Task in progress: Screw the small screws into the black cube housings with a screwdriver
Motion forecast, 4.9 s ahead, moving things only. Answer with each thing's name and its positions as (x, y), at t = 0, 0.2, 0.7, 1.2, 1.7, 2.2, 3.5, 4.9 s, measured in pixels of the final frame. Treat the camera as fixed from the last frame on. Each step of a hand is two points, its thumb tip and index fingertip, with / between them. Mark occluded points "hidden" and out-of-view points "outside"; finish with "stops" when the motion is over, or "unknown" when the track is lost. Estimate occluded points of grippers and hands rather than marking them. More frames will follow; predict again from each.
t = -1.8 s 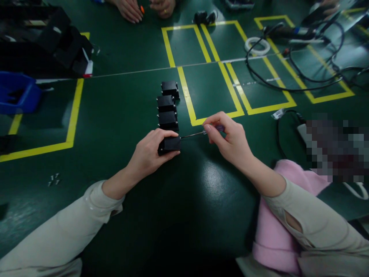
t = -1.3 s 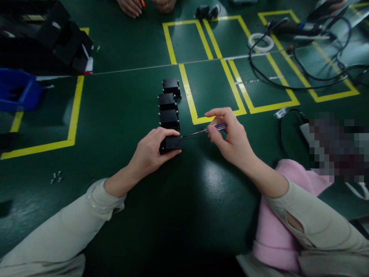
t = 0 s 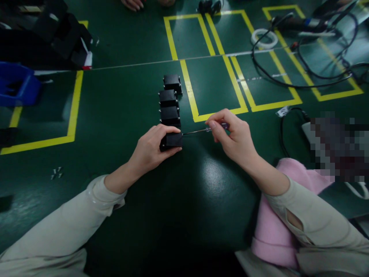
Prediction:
right hand: (209, 124)/(208, 125) (210, 124)/(208, 117) (208, 124)/(207, 124) (210, 126)/(207, 117) (208, 124)/(208, 121) (209, 123)/(209, 123) (211, 123)/(209, 117) (209, 123)/(209, 126)

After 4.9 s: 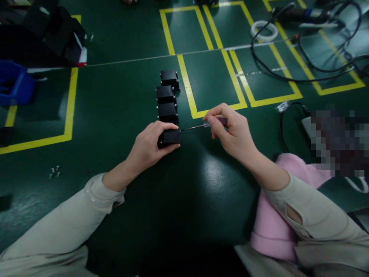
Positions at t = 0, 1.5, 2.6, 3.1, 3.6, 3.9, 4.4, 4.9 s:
right hand: (207, 119)/(207, 121) (207, 118)/(205, 120) (207, 118)/(206, 119) (207, 119)/(206, 116) (206, 119)/(207, 121) (206, 119)/(207, 117) (207, 118)/(208, 119) (206, 119)/(207, 114)

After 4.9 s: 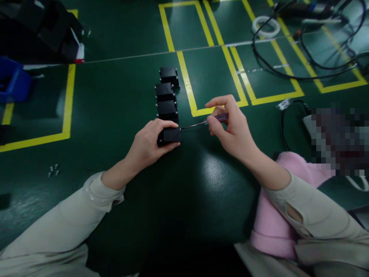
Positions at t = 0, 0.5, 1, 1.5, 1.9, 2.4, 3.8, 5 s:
right hand: (207, 117)/(207, 111) (206, 117)/(207, 116) (207, 118)/(206, 110) (206, 117)/(208, 115) (206, 117)/(209, 119) (206, 116)/(207, 117) (205, 116)/(208, 121) (206, 117)/(206, 117)

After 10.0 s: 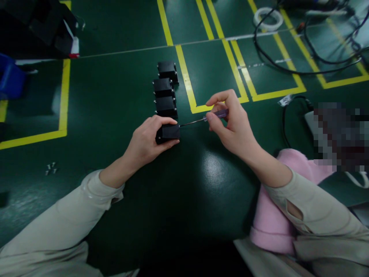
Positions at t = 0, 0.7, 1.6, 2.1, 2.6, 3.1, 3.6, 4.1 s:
small screwdriver with purple handle: (205, 119) (205, 118) (206, 117) (210, 114) stops
left hand: (176, 140)/(174, 124) (176, 140)/(175, 124) (177, 139)/(176, 124) (183, 139)/(182, 124) stops
right hand: (205, 114)/(205, 108) (205, 114)/(204, 108) (206, 114)/(209, 109) (211, 106)/(215, 109) (213, 102)/(217, 110) stops

